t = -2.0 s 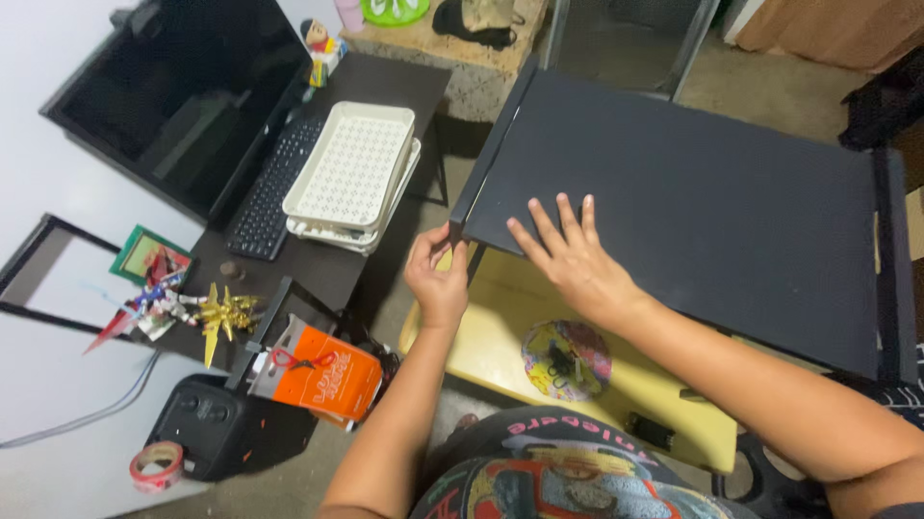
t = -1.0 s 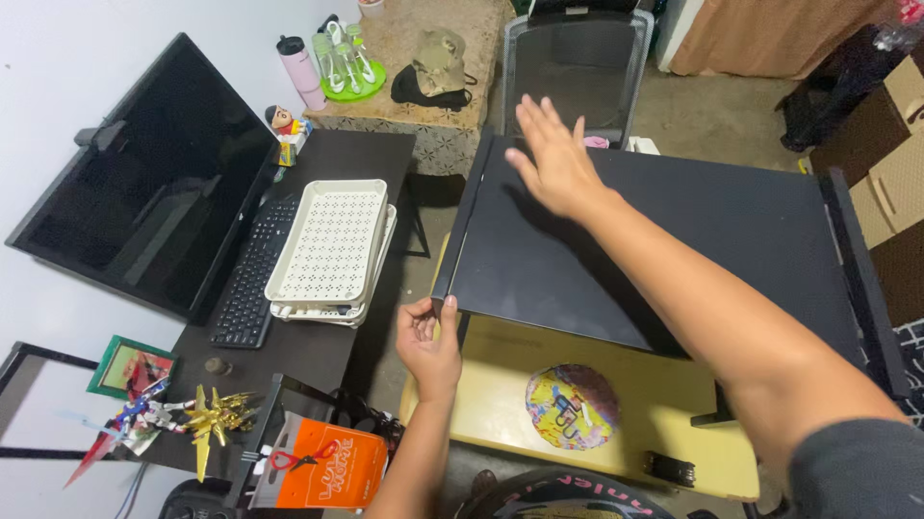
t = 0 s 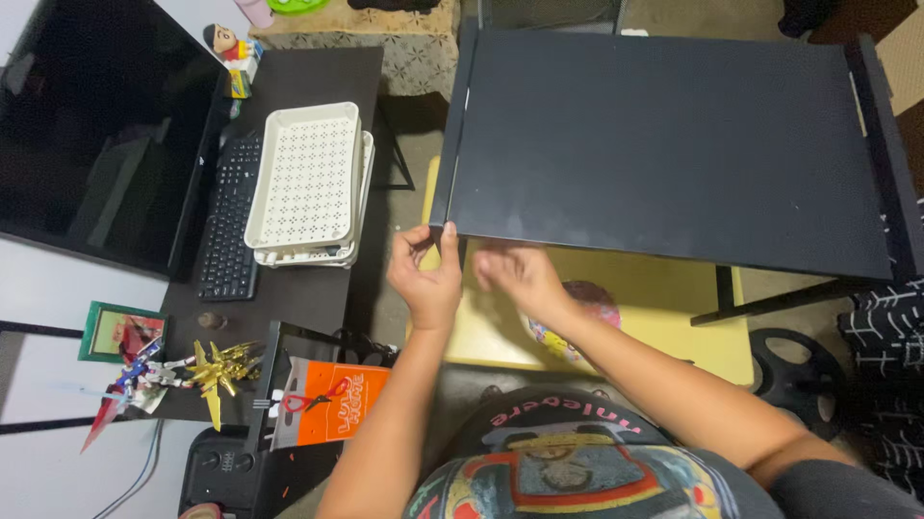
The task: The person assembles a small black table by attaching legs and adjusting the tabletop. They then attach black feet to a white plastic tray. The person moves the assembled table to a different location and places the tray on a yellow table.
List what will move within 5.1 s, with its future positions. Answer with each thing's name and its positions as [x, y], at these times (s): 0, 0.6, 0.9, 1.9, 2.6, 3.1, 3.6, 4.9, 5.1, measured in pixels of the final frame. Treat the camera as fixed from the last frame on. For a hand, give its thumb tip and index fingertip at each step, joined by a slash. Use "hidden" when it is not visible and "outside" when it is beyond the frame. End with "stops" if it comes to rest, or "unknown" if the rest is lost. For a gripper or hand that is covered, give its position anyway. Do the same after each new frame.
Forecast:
left hand: [450, 229]/[431, 234] [449, 228]/[434, 234] [449, 227]/[433, 232] [445, 223]/[433, 231] [441, 238]/[433, 226] [456, 242]/[441, 232] [446, 241]/[441, 229] [468, 238]/[442, 233] [457, 237]/[443, 234]
right hand: [479, 269]/[473, 265] [460, 240]/[461, 227] [459, 240]/[456, 229] [475, 254]/[466, 249] [500, 220]/[484, 219] [503, 224]/[486, 229] [481, 250]/[476, 230] [478, 240]/[478, 230] [490, 238]/[473, 227]

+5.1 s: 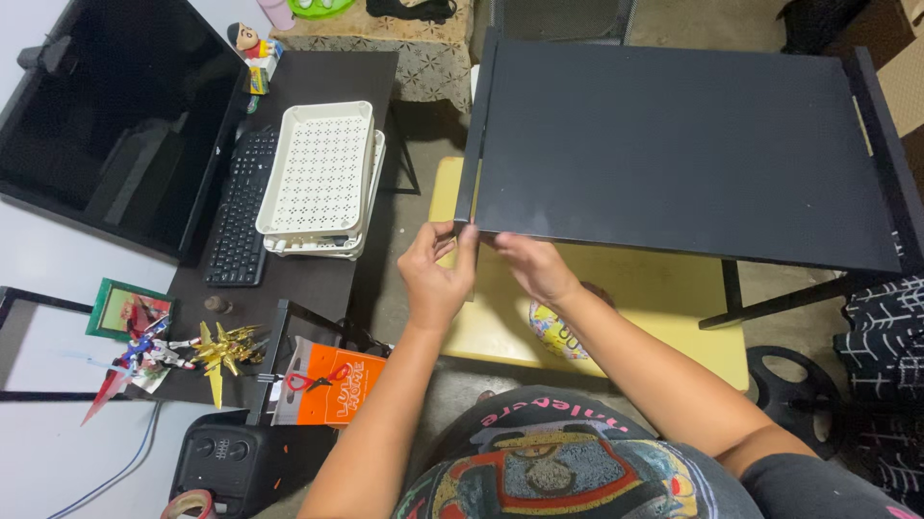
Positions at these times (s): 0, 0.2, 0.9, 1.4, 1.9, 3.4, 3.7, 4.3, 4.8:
right hand: [503, 236]/[487, 225] [517, 217]/[486, 223] [512, 221]/[486, 223] [515, 221]/[487, 221] [509, 222]/[483, 226] [486, 244]/[486, 232] [494, 246]/[491, 235] [485, 233]/[475, 231] [477, 223]/[468, 239]

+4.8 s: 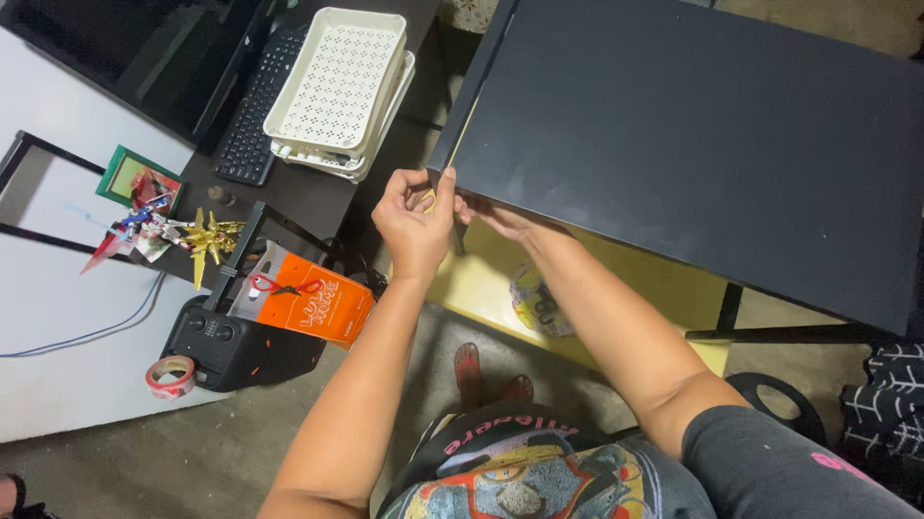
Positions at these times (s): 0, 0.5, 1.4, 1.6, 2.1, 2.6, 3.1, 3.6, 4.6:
right hand: [467, 171]/[455, 186] [488, 143]/[470, 170] [476, 169]/[458, 185] [482, 174]/[465, 182] [487, 157]/[468, 170] [499, 136]/[482, 149] [479, 169]/[464, 180] [498, 145]/[478, 164] [484, 175]/[466, 182]

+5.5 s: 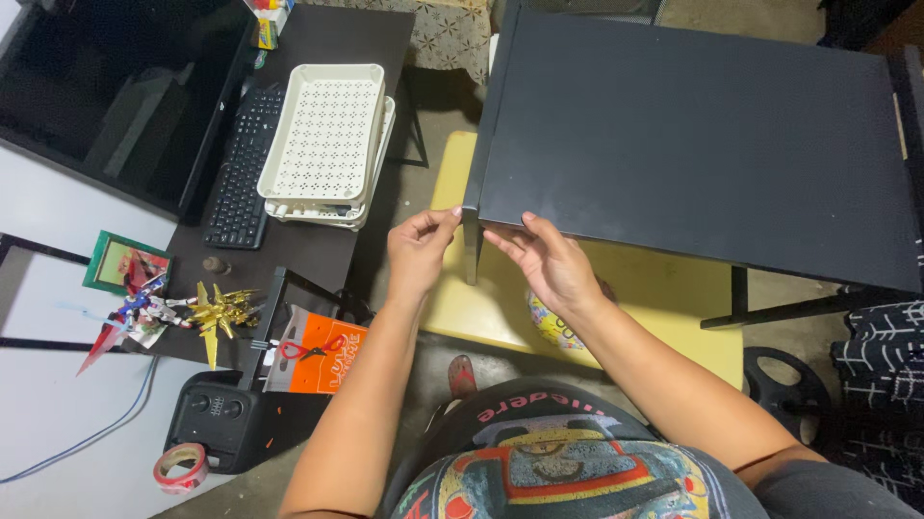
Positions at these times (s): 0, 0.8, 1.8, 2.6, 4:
small black table: [696, 144] [723, 161] [666, 176] [645, 168] [659, 166]
left hand: [456, 213]/[460, 215] [467, 193]/[459, 167] [902, 342]/outside [778, 302]/[786, 307] [876, 283]/[878, 298]
right hand: [530, 218]/[520, 222] [570, 264]/[557, 264] [919, 343]/[917, 319] outside [923, 348]/outside

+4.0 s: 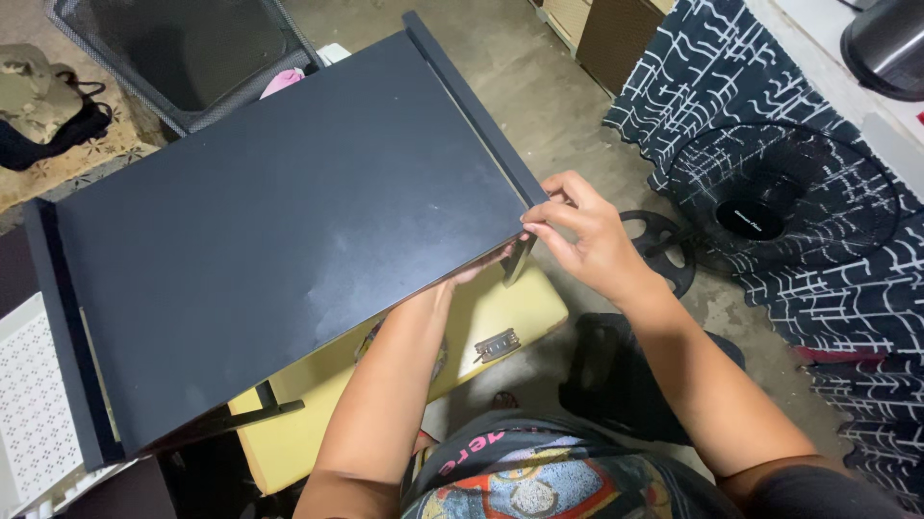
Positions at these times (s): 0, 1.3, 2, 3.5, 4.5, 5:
small black table: [282, 234] [303, 207] [389, 183] [333, 183] [368, 189] [374, 191]
left hand: [493, 196]/[506, 204] [140, 436]/[125, 424] [111, 215]/[128, 199] [102, 222]/[67, 210] [82, 207]/[13, 180] [93, 201]/[38, 176]
right hand: [541, 230]/[530, 221] [219, 405]/[126, 419] [124, 223]/[94, 193] [62, 244]/[41, 208] [213, 245]/[239, 255] [218, 244]/[241, 252]

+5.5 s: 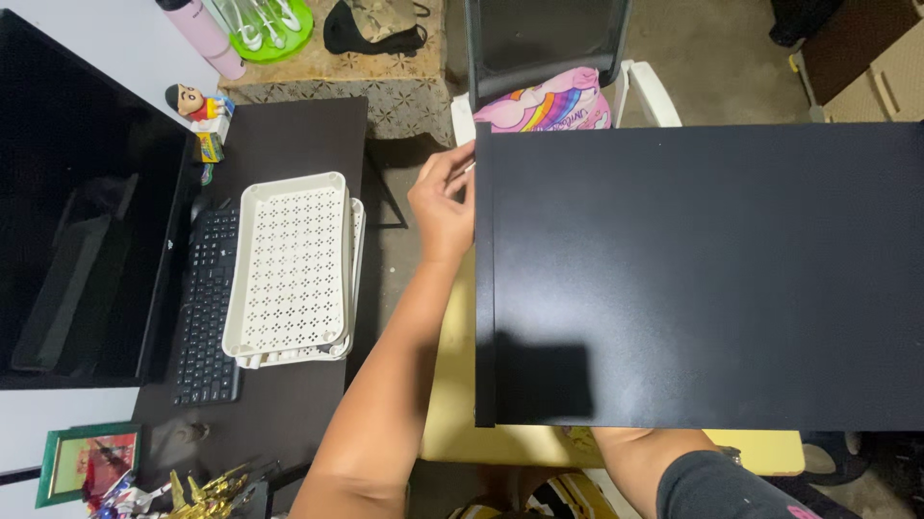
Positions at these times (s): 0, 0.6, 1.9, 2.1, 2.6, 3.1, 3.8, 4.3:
small black table: [722, 274] [723, 276] [725, 283] [723, 282] [728, 275] [736, 276] [729, 279] [749, 276]
left hand: [479, 168]/[472, 140] [443, 146]/[478, 155] [485, 135]/[477, 154] [496, 143]/[468, 154] [502, 160]/[465, 154] [511, 157]/[480, 154] [506, 159]/[472, 155] [525, 152]/[487, 148]
right hand: [535, 231]/[541, 242] [535, 230]/[540, 238] [529, 232]/[535, 233] [531, 233]/[537, 232] [530, 234]/[534, 231] [527, 236]/[530, 232] [533, 238]/[536, 228] [538, 323]/[541, 308]

